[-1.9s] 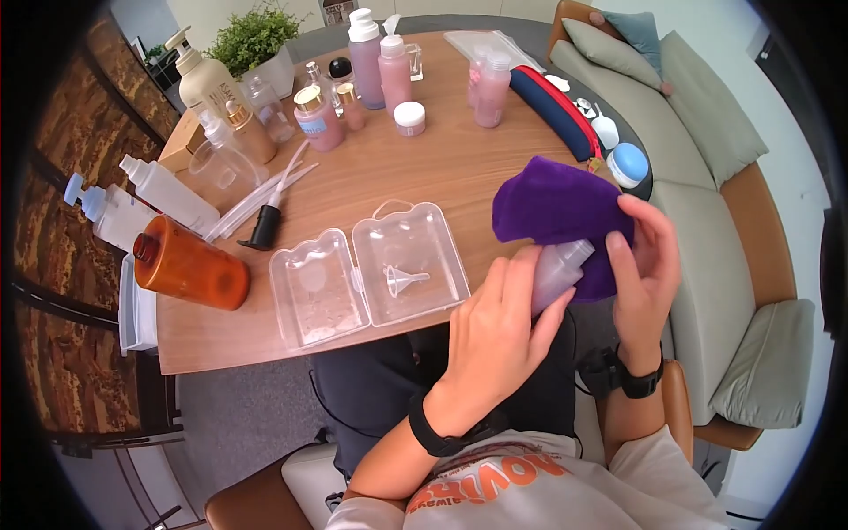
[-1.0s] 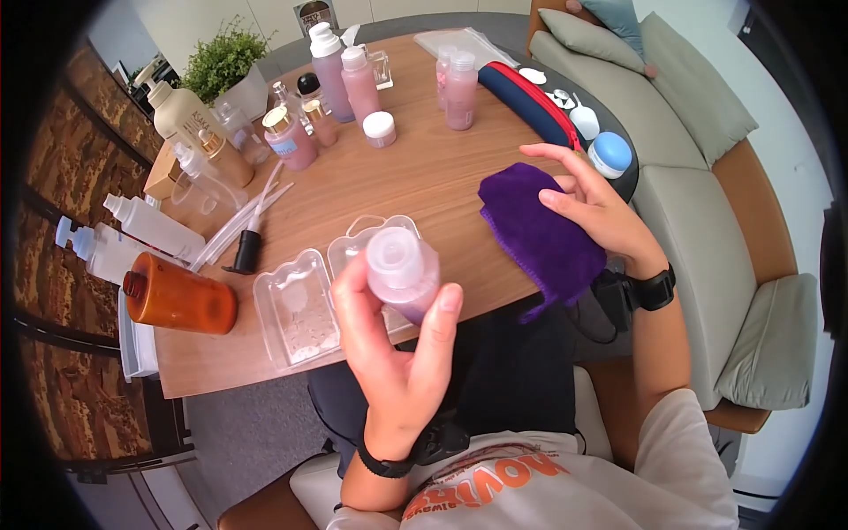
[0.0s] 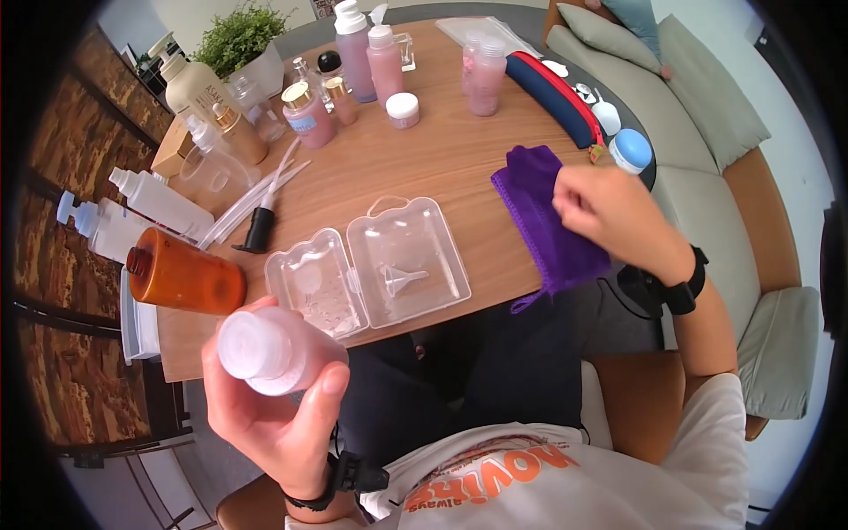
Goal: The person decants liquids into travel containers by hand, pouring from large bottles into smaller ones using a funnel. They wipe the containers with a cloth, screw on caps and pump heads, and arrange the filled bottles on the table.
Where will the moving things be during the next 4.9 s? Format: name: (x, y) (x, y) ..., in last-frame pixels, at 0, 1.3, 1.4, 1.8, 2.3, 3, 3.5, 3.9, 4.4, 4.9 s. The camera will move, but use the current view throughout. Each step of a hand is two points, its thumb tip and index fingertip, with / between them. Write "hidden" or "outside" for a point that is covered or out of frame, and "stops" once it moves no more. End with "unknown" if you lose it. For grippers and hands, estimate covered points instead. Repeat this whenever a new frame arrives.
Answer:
small pink bottle with frosted cap: (282, 351) (321, 153) (320, 154) (324, 149) (262, 130) (277, 137) (268, 131) stops
left hand: (342, 365)/(252, 307) (311, 153)/(304, 123) (313, 151)/(303, 123) (315, 144)/(298, 135) (258, 113)/(251, 95) (270, 131)/(257, 117) (244, 157)/(229, 107) (167, 378)/(145, 353) (221, 306)/(162, 286) (227, 288)/(181, 271)
right hand: (559, 210)/(573, 210) (539, 405)/(533, 382) (537, 402)/(532, 379) (555, 403)/(549, 382) (563, 392)/(558, 370) (575, 396)/(570, 371) (747, 341)/(760, 240) (519, 3)/outside (358, 58)/(414, 13) (368, 57)/(381, 32)

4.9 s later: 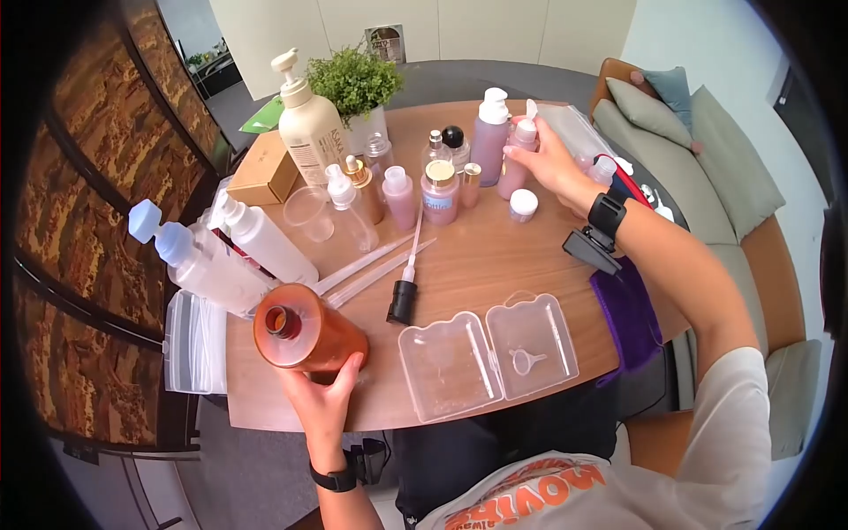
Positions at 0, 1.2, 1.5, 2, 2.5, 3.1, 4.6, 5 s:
pink flip-top bottle: (518, 158) (532, 150) stops
clear travel spray bottle: (355, 223) (355, 223) (355, 223) (355, 223) (355, 223) (355, 223) (552, 262) (527, 258)
white spray head with tube: (339, 187) (339, 187) (339, 187) (339, 187) (339, 187) (339, 187) (576, 228) (536, 224)
large orange bottle: (311, 333) (307, 333) (306, 334) (308, 329) (306, 331) (294, 338) (322, 343) (322, 343)
left hand: (355, 354)/(295, 328) (353, 352)/(303, 327) (353, 350)/(301, 327) (353, 352)/(304, 329) (351, 353)/(300, 330) (343, 357)/(280, 338) (334, 424)/(268, 403) (526, 491)/(507, 402)
right hand: (503, 149)/(510, 124) (520, 139)/(526, 118) (544, 143)/(561, 106) (534, 220)/(518, 181) (505, 235)/(491, 187) (350, 193)/(327, 146) (572, 270)/(563, 215) (541, 284)/(522, 251)

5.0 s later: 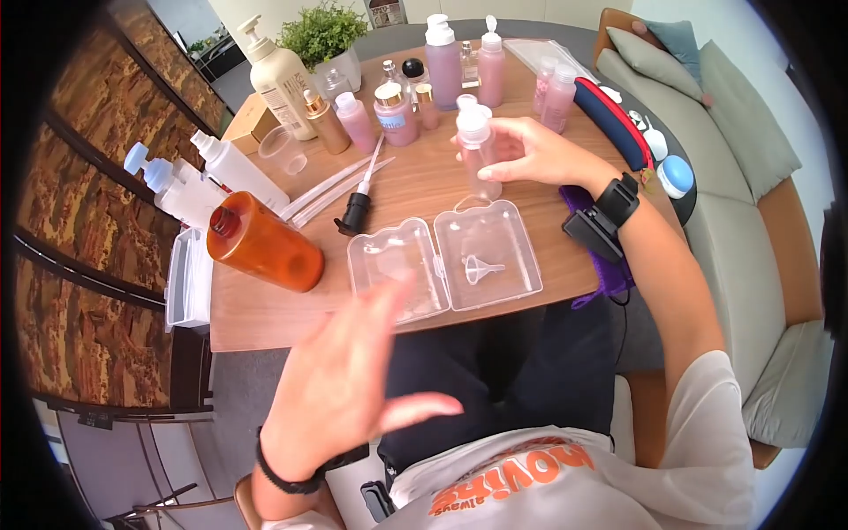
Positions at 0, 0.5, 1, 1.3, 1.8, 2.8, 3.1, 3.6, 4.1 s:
clear travel spray bottle: (481, 166) (526, 196) (520, 182) (508, 185) (506, 207) (496, 158) (500, 199) (497, 189) (495, 187)
white spray head with tube: (473, 121) (482, 119) (495, 118) (505, 117) (484, 131) (273, 118) (387, 196) (386, 210) (386, 210)
black pump head with tube: (354, 213) (354, 213) (354, 213) (354, 213) (354, 213) (354, 213) (347, 212) (336, 210) (325, 208)
left hand: (448, 409)/(401, 274) (510, 154)/(559, 111) (533, 134)/(501, 111) (493, 147)/(525, 113) (507, 155)/(491, 133) (261, 107)/(241, 122) (405, 196)/(383, 182) (363, 197)/(352, 187) (354, 210)/(351, 212)
right hand: (481, 178)/(463, 150) (537, 185)/(500, 166) (528, 193)/(476, 145) (524, 196)/(472, 153) (535, 209)/(474, 167) (507, 177)/(487, 136) (516, 220)/(484, 168) (513, 210)/(481, 165) (513, 209)/(479, 167)

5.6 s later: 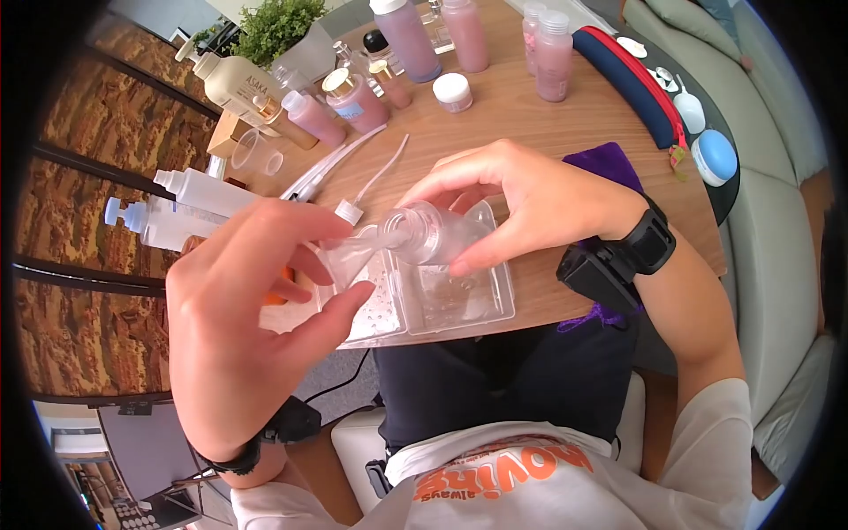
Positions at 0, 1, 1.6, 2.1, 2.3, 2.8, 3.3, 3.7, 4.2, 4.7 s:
small clear funnel: (358, 254) (418, 239) (439, 218) (420, 221) (409, 221) stops
large orange bottle: (272, 281) (272, 281) (272, 281) (188, 277) (231, 252) (319, 233) (327, 239) (327, 230) (306, 225) (289, 223)
left hand: (336, 291)/(329, 239) (368, 295)/(371, 168) (235, 297)/(189, 281) (233, 284)/(173, 260) (287, 292)/(191, 231) (328, 285)/(253, 198) (339, 287)/(272, 195) (315, 281)/(267, 190) (311, 273)/(259, 170) (294, 268)/(254, 168)
right hand: (460, 271)/(403, 212) (459, 277)/(410, 217) (456, 280)/(421, 214) (450, 288)/(399, 203) (446, 267)/(401, 181) (441, 254)/(404, 188) (431, 255)/(404, 193) (435, 251)/(405, 191) stops

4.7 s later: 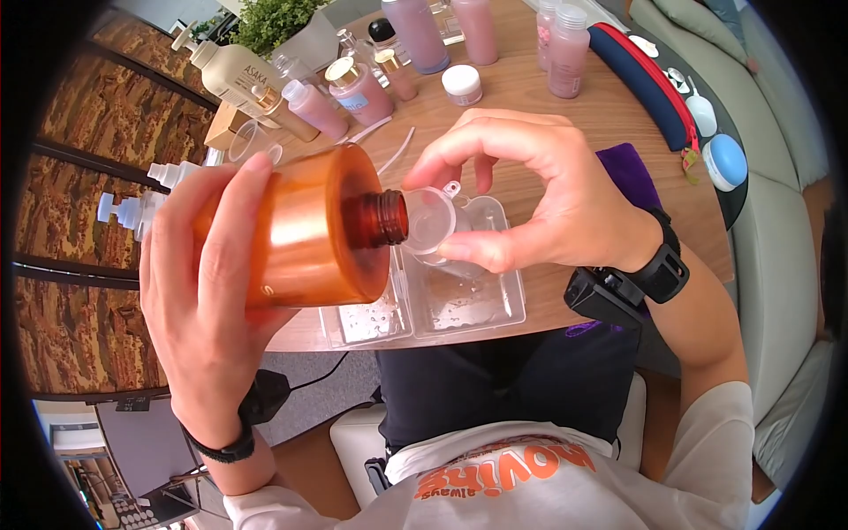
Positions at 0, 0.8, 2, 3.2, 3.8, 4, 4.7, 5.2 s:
large orange bottle: (292, 229) (279, 225) (274, 225) (256, 225) (264, 211) (260, 213) (264, 221) (310, 237)
left hand: (295, 270)/(250, 162) (275, 265)/(242, 150) (247, 258)/(243, 143) (236, 255)/(227, 141) (242, 252)/(231, 127) (240, 252)/(231, 127) (234, 258)/(225, 126) (219, 266)/(242, 135)
right hand: (452, 250)/(425, 192) (456, 248)/(423, 187) (456, 247)/(424, 190) (459, 254)/(425, 186) (456, 179)/(463, 175) (455, 188)/(452, 164) (463, 120)/(466, 153) (464, 117)/(460, 144)

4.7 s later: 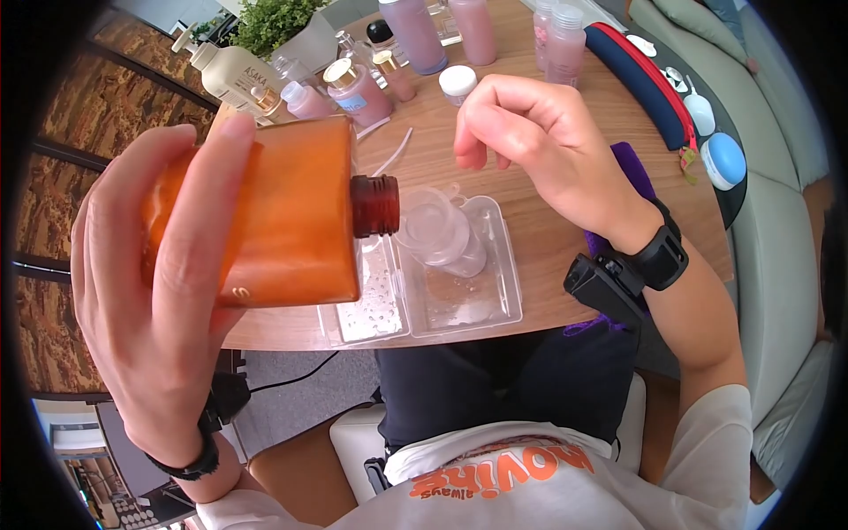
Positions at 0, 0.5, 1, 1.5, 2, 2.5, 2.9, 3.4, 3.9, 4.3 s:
large orange bottle: (253, 213) (263, 219) (263, 219) (257, 217) (253, 212) (263, 213) (258, 206) (274, 202) (252, 192) (247, 190)
left hand: (233, 256)/(223, 127) (217, 263)/(239, 135) (198, 256)/(241, 134) (186, 259)/(236, 128) (183, 255)/(236, 115) (183, 249)/(247, 117) (174, 241)/(255, 106) (182, 240)/(296, 105) (187, 229)/(312, 109) unknown
right hand: (455, 120)/(459, 152) (456, 116)/(454, 143) (446, 218)/(433, 173) (465, 279)/(426, 195) (475, 278)/(418, 198) (470, 264)/(415, 211) (479, 281)/(422, 209) (466, 272)/(418, 192) (467, 271)/(424, 201) (460, 273)/(427, 200)

